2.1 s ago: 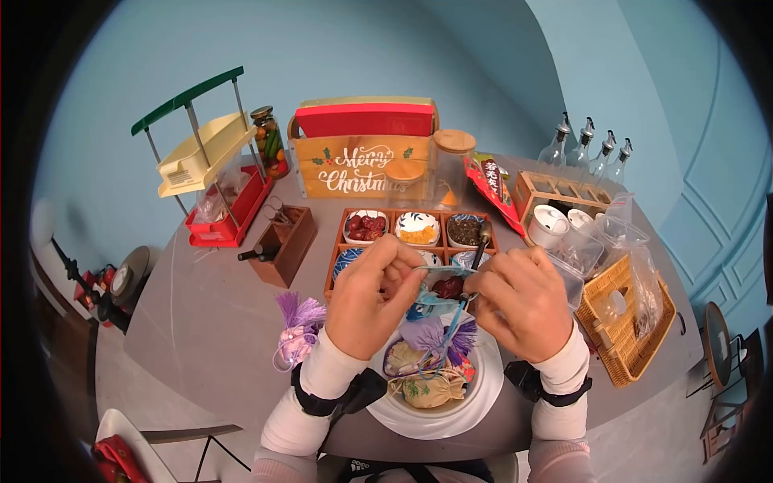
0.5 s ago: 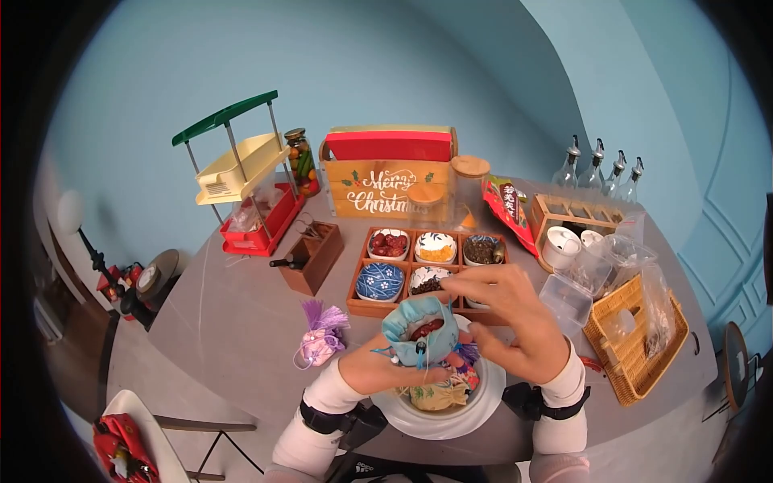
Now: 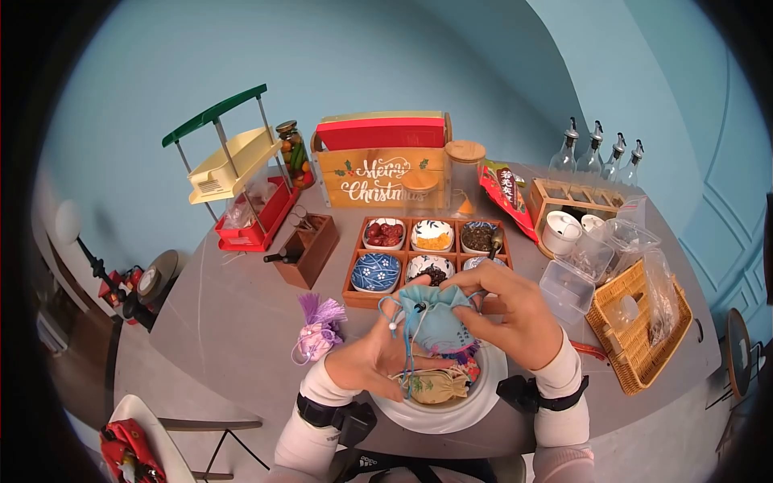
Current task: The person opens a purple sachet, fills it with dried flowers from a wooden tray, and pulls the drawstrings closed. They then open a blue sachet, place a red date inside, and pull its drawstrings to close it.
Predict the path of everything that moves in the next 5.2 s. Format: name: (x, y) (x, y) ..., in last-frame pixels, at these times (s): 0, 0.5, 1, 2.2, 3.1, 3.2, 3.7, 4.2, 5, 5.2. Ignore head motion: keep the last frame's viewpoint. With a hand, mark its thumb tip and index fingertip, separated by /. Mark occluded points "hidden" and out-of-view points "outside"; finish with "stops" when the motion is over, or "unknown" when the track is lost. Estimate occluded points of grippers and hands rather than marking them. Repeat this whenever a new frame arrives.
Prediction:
blue drawstring sachet: (435, 324) (419, 327) (425, 324) (410, 317) (370, 293) (371, 293) (391, 315) (396, 315) (357, 247) (369, 224)
left hand: (412, 396)/(424, 280) (445, 366)/(403, 254) (431, 345)/(454, 320) (402, 316)/(442, 311) (394, 301)/(394, 271) (401, 302)/(396, 271) (430, 327)/(404, 278) (436, 322)/(400, 273) (354, 271)/(341, 238) (354, 239)/(346, 215)
right hand: (463, 315)/(451, 285) (447, 330)/(435, 305) (441, 323)/(433, 301) (438, 328)/(428, 298) (406, 351)/(391, 338) (405, 351)/(390, 337) (431, 315)/(422, 295) (427, 320)/(425, 302) (498, 350)/(496, 327) (511, 344)/(511, 324)

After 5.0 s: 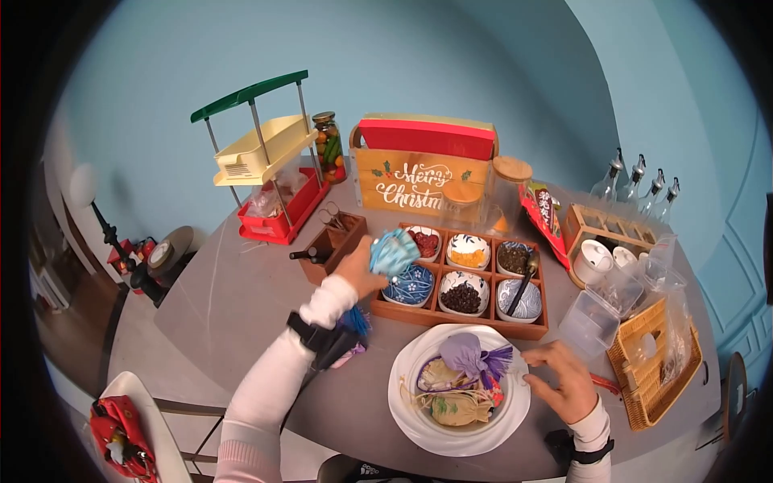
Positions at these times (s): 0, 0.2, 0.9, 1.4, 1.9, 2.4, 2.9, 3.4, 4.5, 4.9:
blue drawstring sachet: (391, 255) (405, 232) (417, 228) (406, 218) (400, 203) (406, 215) (403, 206) (421, 221) (421, 224) (416, 218)
left hand: (386, 279)/(375, 243) (388, 245)/(382, 219) (405, 204)/(404, 197) (385, 212)/(381, 202) (390, 225)/(388, 216) (397, 234)/(389, 202) (407, 219)/(392, 186) (428, 205)/(406, 202) (428, 195)/(417, 193) (416, 202)/(407, 196)
right hand: (529, 380)/(531, 358) (541, 375)/(544, 355) (543, 383)/(545, 365) (539, 378)/(539, 362) (419, 243)/(452, 197) (414, 225)/(405, 238) (412, 218)/(405, 238) (424, 234)/(423, 256) (426, 219)/(433, 210) (428, 217)/(434, 214)

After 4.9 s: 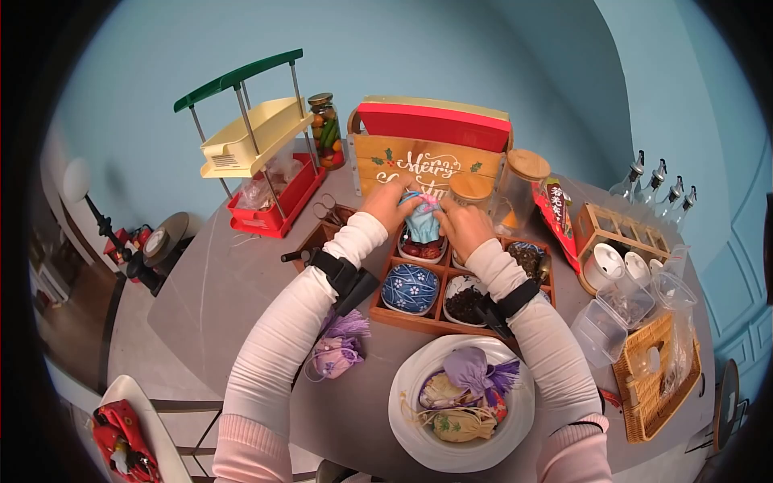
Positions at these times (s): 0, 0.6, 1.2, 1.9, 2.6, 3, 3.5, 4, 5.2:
right hand: (435, 216)/(441, 212) (439, 223)/(443, 219) (430, 216)/(435, 209) (429, 210)/(433, 204) (434, 200)/(441, 195) (434, 207)/(439, 199) stops

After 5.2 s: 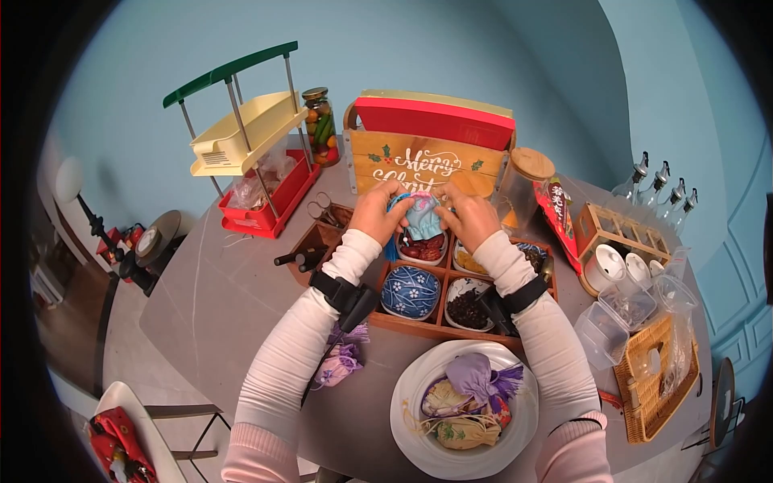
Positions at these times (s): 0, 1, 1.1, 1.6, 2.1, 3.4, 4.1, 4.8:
left hand: (412, 203)/(405, 204) (414, 199)/(408, 198) (414, 198)/(408, 198) (419, 198)/(415, 192) (415, 210)/(408, 202) (419, 216)/(416, 204) (417, 218)/(416, 204) (414, 211)/(411, 209)

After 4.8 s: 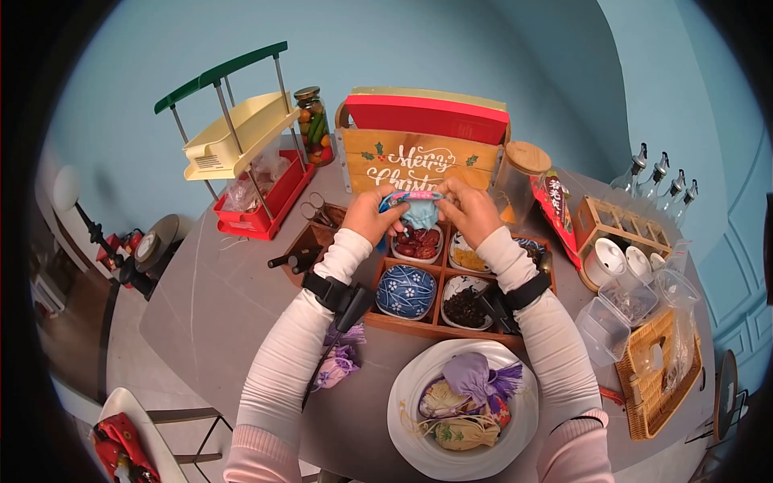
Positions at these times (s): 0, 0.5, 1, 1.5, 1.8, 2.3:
blue drawstring sachet: (418, 208) (417, 206) (416, 215) (420, 208) (419, 213) (362, 301)
left hand: (407, 209)/(404, 207) (404, 204)/(402, 198) (408, 210)/(402, 205) (408, 212)/(403, 206) (413, 219)/(410, 211) (353, 308)/(360, 285)
right hand: (439, 202)/(441, 194) (438, 201)/(439, 194) (436, 213)/(435, 202) (444, 197)/(444, 187) (437, 199)/(441, 190) (384, 311)/(392, 282)

